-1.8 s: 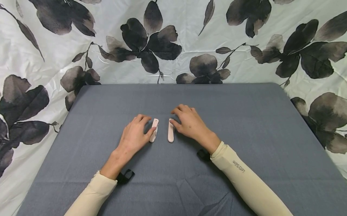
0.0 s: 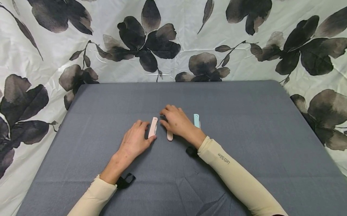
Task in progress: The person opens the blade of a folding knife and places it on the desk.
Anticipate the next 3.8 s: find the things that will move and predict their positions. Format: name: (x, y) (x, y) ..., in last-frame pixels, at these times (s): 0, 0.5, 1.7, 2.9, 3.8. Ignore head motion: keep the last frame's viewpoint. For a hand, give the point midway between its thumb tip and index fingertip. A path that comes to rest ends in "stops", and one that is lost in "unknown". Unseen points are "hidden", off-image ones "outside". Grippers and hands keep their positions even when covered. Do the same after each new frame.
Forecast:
pink folding knife: (153, 128) (153, 128) (152, 130) (151, 119) (152, 121)
left hand: (156, 131) (156, 131) (156, 134) (155, 123) (154, 121)
right hand: (164, 118) (160, 119) (158, 121) (156, 111) (157, 114)

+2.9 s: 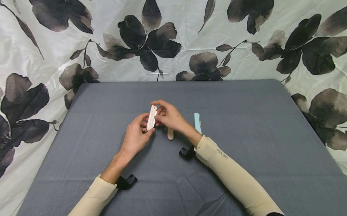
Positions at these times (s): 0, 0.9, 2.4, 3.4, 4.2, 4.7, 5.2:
left hand: (156, 122) (154, 121) (151, 117) (154, 123) (156, 125) stops
right hand: (156, 111) (157, 113) (160, 117) (165, 119) (168, 117) (169, 114) (172, 109)

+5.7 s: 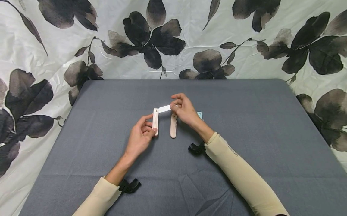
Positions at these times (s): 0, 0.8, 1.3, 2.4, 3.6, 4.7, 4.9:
left hand: (159, 122) (160, 122) (160, 122) (161, 124) (162, 129) (159, 130) (159, 130)
right hand: (175, 101) (174, 96) (173, 96) (169, 96) (169, 100) (166, 102) (165, 103)

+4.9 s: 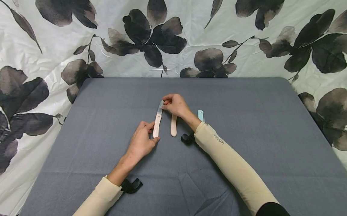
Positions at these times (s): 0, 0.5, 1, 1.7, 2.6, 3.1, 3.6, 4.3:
pink folding knife: (158, 121) (159, 126) (161, 133) (176, 123) stops
left hand: (161, 130) (161, 131) (162, 132) (166, 126) (178, 130) (182, 133) (181, 131) (179, 124)
right hand: (166, 102) (166, 104) (166, 106) (171, 104) (181, 108) (181, 112) (181, 114) (179, 109)

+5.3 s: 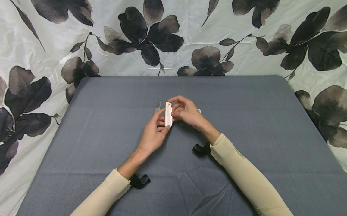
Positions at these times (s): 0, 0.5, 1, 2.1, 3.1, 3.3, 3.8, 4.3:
right hand: (173, 108) (176, 110) (175, 112) (177, 111) (179, 108) (181, 107) (185, 102) (186, 98)

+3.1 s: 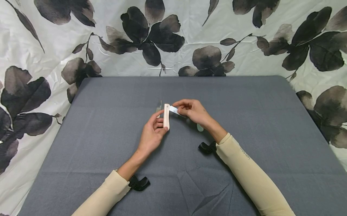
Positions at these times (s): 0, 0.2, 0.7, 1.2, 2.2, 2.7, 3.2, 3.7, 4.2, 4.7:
left hand: (170, 120) (170, 120) (172, 123) (174, 123) (175, 122) (175, 122) (175, 124) (176, 126) (177, 127) (178, 129)
right hand: (179, 108) (180, 107) (185, 102) (186, 98) (184, 95) (182, 95) (180, 96) (179, 98) (179, 100) (179, 101)

